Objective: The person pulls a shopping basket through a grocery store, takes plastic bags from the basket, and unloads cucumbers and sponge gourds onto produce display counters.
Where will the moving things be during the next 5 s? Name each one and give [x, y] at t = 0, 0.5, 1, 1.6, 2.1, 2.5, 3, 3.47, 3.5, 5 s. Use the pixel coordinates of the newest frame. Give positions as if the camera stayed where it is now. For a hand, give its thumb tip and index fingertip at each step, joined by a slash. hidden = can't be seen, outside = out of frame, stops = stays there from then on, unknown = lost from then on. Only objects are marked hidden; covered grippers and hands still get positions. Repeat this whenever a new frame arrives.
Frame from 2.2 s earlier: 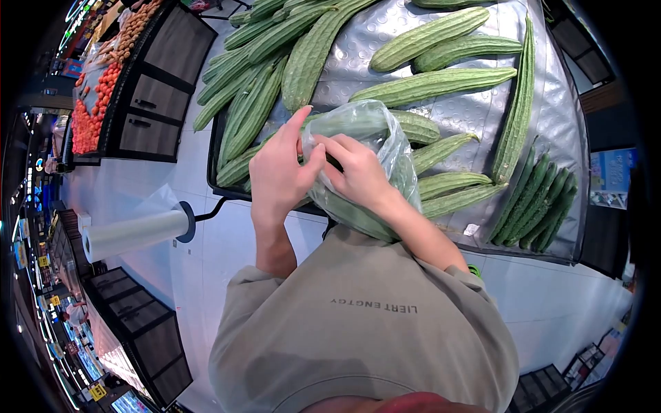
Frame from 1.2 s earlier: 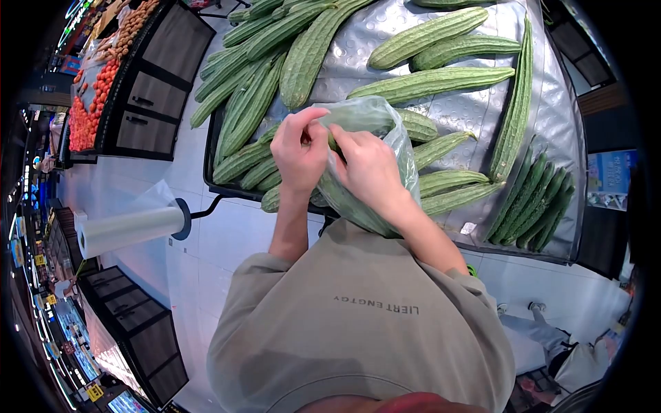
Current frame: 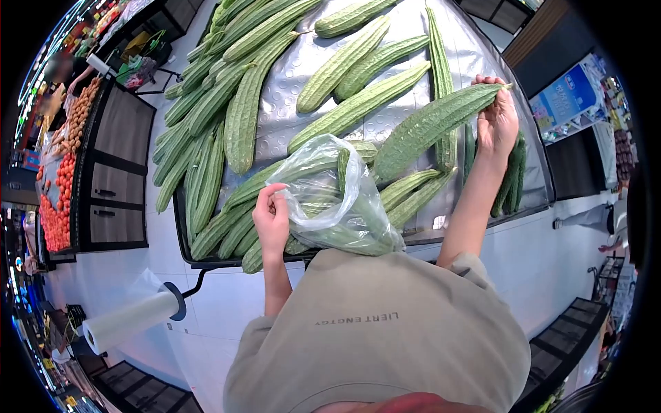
clear plastic bag: [333, 196] [337, 196] [334, 198] [333, 201] [332, 202] [330, 201] [329, 205] [330, 210] [329, 209] [380, 185]
tapered sponge gourd: [432, 124] [399, 104] [407, 107] [398, 112] stops
curved slender sponge gourd: [353, 191] [350, 190] [344, 195] [347, 198] [341, 192] [363, 95] [300, 65] [302, 77] stops
thick sponge gourd: [364, 229] [362, 231] [358, 235] [357, 236] [357, 233] [349, 231] [351, 231] [349, 236] [348, 236] [351, 187]
left hand: [281, 196]/[285, 187] [285, 199]/[290, 192] [287, 201]/[290, 191] [296, 206]/[299, 196] [296, 202]/[300, 193] [288, 201]/[291, 192] [297, 212]/[301, 204] [287, 217]/[289, 208] [285, 219]/[287, 209] [344, 217]/[333, 185]
right hand: [502, 89]/[495, 81] [446, 62]/[448, 62] [441, 94]/[454, 77] [329, 185]/[337, 179] [329, 177]/[355, 175] [434, 48]/[404, 60] [334, 19]/[331, 21] [314, 59]/[312, 39] [309, 82]/[307, 67] [353, 196]/[354, 163]

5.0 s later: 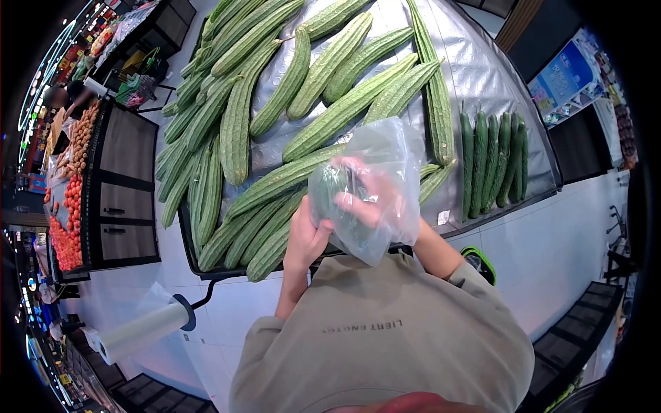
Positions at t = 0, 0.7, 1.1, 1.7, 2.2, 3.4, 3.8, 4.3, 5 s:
clear plastic bag: [370, 186] [327, 166] [306, 186] [295, 187] [315, 181] [323, 191] [315, 187] [502, 301] [484, 355]
thick sponge gourd: [339, 191] [415, 130] outside [421, 72] [421, 139] [412, 137] stops
left hand: [334, 222]/[324, 189] [260, 202]/[269, 212] [257, 228]/[266, 237] [248, 234]/[260, 245] [266, 220]/[273, 234] [277, 231]/[281, 234] [296, 243]/[307, 233] [472, 361]/[472, 354] [468, 358]/[466, 356]
right hand: [339, 200]/[339, 166] [469, 94]/[429, 76] outside [446, 9]/[421, 7] [463, 95]/[450, 91] [354, 375]/[324, 369] [423, 409]/[409, 407] [461, 354]/[479, 331] [450, 364]/[454, 356]

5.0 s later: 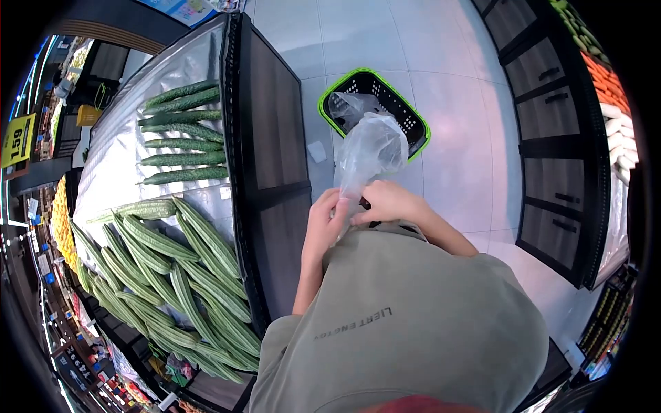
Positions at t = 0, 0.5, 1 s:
clear plastic bag: [370, 153] [373, 119] [432, 140]
left hand: [344, 198]/[349, 195] [318, 154]/[320, 145] [325, 138]/[327, 139]
right hand: [360, 217]/[361, 200] [389, 143]/[395, 142] [445, 170]/[442, 172]

